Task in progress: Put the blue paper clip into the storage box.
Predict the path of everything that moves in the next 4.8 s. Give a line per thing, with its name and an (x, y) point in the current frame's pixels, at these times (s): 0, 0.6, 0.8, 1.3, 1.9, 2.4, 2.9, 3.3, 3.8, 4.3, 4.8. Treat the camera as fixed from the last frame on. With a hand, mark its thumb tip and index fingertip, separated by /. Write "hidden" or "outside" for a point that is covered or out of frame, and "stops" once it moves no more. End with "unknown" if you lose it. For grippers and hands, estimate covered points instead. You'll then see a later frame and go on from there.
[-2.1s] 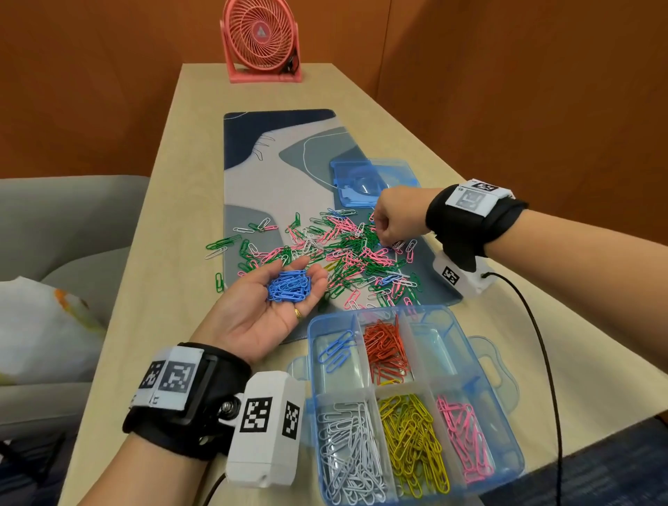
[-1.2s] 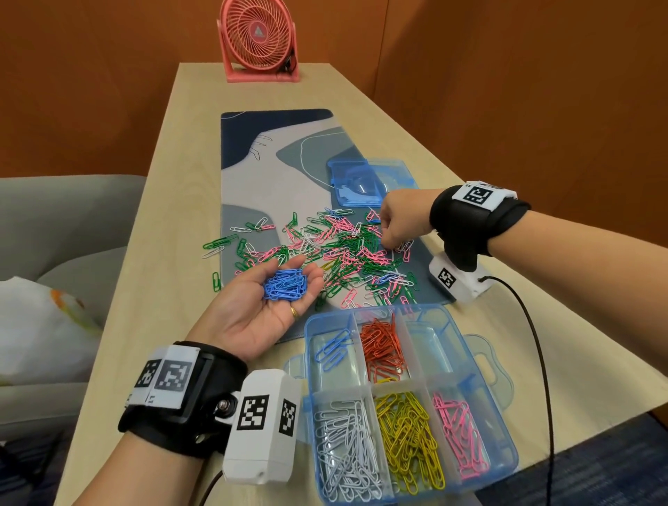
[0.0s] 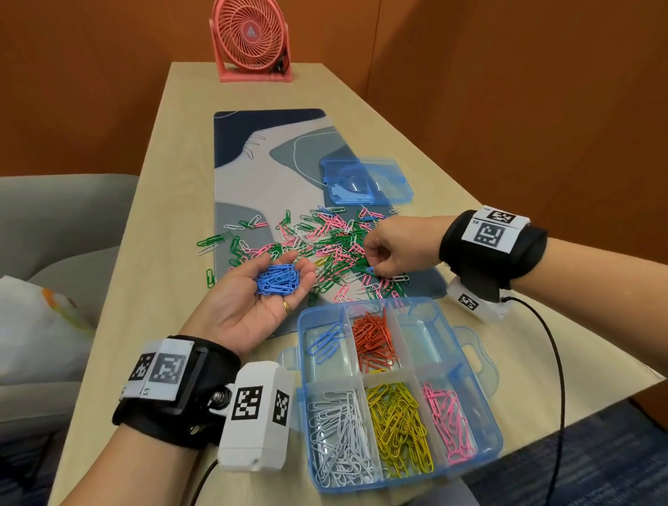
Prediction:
blue paper clip: (372, 271) (357, 248) (314, 248) hidden hidden hidden hidden hidden hidden hidden hidden
right hand: (377, 268)/(380, 269) (362, 240)/(355, 241) (317, 244)/(303, 244) (349, 211)/(340, 216) (348, 232)/(321, 248) (340, 242)/(337, 241) (351, 227)/(340, 230) (371, 235)/(360, 230) (355, 240)/(357, 239) (355, 243)/(348, 241) (358, 244)/(350, 242)

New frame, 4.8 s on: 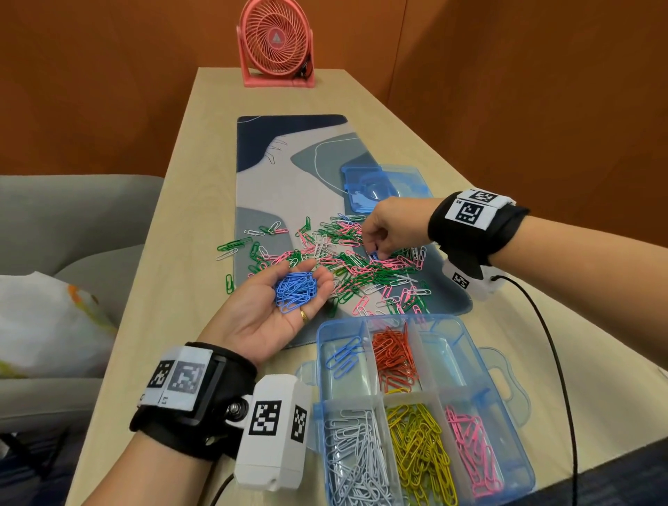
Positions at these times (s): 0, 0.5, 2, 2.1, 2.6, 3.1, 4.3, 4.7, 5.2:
blue paper clip: (374, 256) (374, 254) (377, 256) (379, 255) (377, 255) (357, 246) hidden hidden hidden
right hand: (379, 254)/(371, 252) (379, 249)/(366, 251) (379, 248)/(375, 249) (381, 244)/(375, 245) (381, 257)/(374, 252) (362, 242)/(359, 245) (372, 243)/(368, 249) (341, 255)/(346, 253) (358, 240)/(353, 243)

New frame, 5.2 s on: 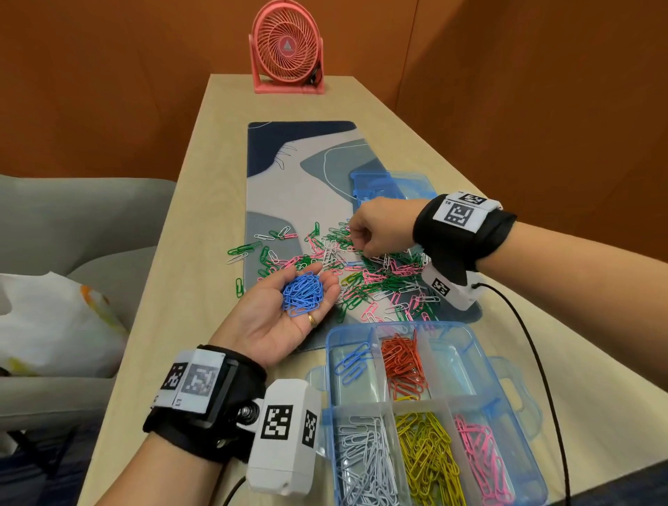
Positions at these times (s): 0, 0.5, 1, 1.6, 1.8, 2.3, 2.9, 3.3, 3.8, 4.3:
right hand: (367, 246)/(362, 249) (353, 260)/(355, 261) (384, 230)/(373, 226) (407, 226)/(401, 229) (398, 232)/(399, 231) (386, 221)/(391, 225) (327, 243)/(319, 245) (423, 225)/(422, 231) (413, 233)/(422, 236) (361, 212)/(364, 221)

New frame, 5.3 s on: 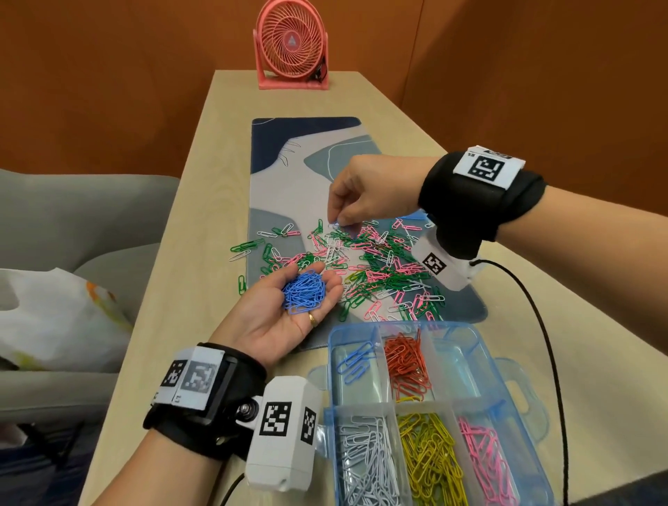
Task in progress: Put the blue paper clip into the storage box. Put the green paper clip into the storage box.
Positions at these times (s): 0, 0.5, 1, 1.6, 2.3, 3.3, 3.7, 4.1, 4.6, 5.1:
bunch of blue paper clips: (304, 292) (302, 291) (301, 291) (300, 292) (315, 332) (345, 379) stops
blue paper clip: (336, 226) (309, 243) (300, 242) hidden hidden hidden hidden hidden hidden hidden
blue paper clip: hidden hidden hidden hidden hidden hidden hidden (262, 470) (267, 471) (271, 449)
left hand: (298, 265)/(328, 266) (300, 265)/(323, 266) (300, 260)/(326, 265) (302, 258)/(323, 265) (331, 287)/(335, 308) (393, 326)/(382, 333) (391, 318)/(383, 332) (301, 342)/(299, 355) (262, 473)/(274, 455) (270, 439)/(260, 441)
right hand: (338, 220)/(330, 224) (312, 231)/(305, 238) (303, 233)/(293, 236) (333, 263)/(320, 267) (472, 354)/(468, 348) (474, 350)/(463, 345) (442, 326)/(431, 328) (403, 318)/(402, 332) (361, 351)/(341, 354) (387, 343)/(388, 342)

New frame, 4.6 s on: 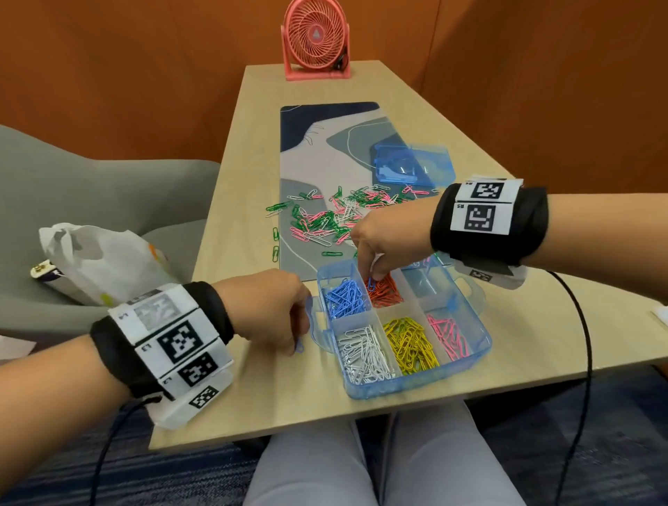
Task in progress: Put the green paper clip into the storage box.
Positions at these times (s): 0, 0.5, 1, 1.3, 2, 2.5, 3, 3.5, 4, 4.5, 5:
bunch of green paper clips: hidden hidden hidden hidden hidden hidden (307, 219) (298, 226) stops
left hand: (295, 350)/(303, 337) (300, 331)/(293, 331) (349, 279)/(353, 276) (326, 266)/(323, 256) (292, 169)/(299, 171) (298, 196)/(299, 195) (302, 200)/(328, 201) (298, 204)/(310, 200) (299, 218)/(303, 196) (297, 207)/(304, 197) (298, 208)/(305, 198)
right hand: (370, 276)/(355, 280) (392, 272)/(392, 271) (381, 244)/(380, 246) (356, 267)/(346, 270) (355, 206)/(348, 211) (340, 224)/(346, 222) (317, 200)/(311, 201) (330, 215)/(332, 215) (345, 210)/(335, 207) (337, 213)/(337, 214) (337, 225)/(339, 223)

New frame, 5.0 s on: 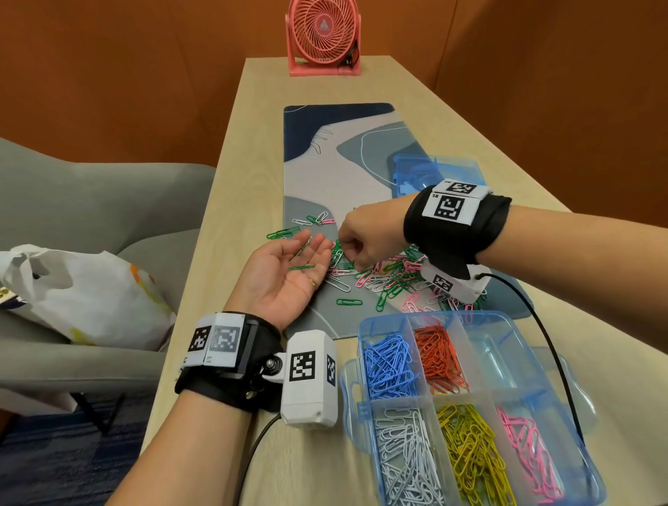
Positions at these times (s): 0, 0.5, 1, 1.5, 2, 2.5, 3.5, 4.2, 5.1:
bunch of green paper clips: (302, 267) (312, 262) (302, 258) (311, 263) (317, 265) (317, 265) (318, 265) (320, 266) (328, 272)
green paper clip: (349, 302) (349, 302) (345, 300) (380, 301) (371, 286) hidden hidden hidden hidden
left hand: (306, 242)/(316, 231) (308, 232)/(331, 225) (293, 231)/(323, 226) (305, 235)/(334, 234) (313, 239)/(342, 240) (313, 240)/(339, 236) (315, 239)/(338, 238) (317, 239)/(341, 239) (325, 242)/(358, 244)
right hand: (353, 262)/(355, 258) (328, 240)/(306, 235) (349, 301)/(345, 293) (388, 298)/(373, 294) (375, 279)/(373, 278) (350, 245)/(342, 247) (417, 256)/(405, 254) (419, 276)/(414, 273) (337, 242)/(322, 238)

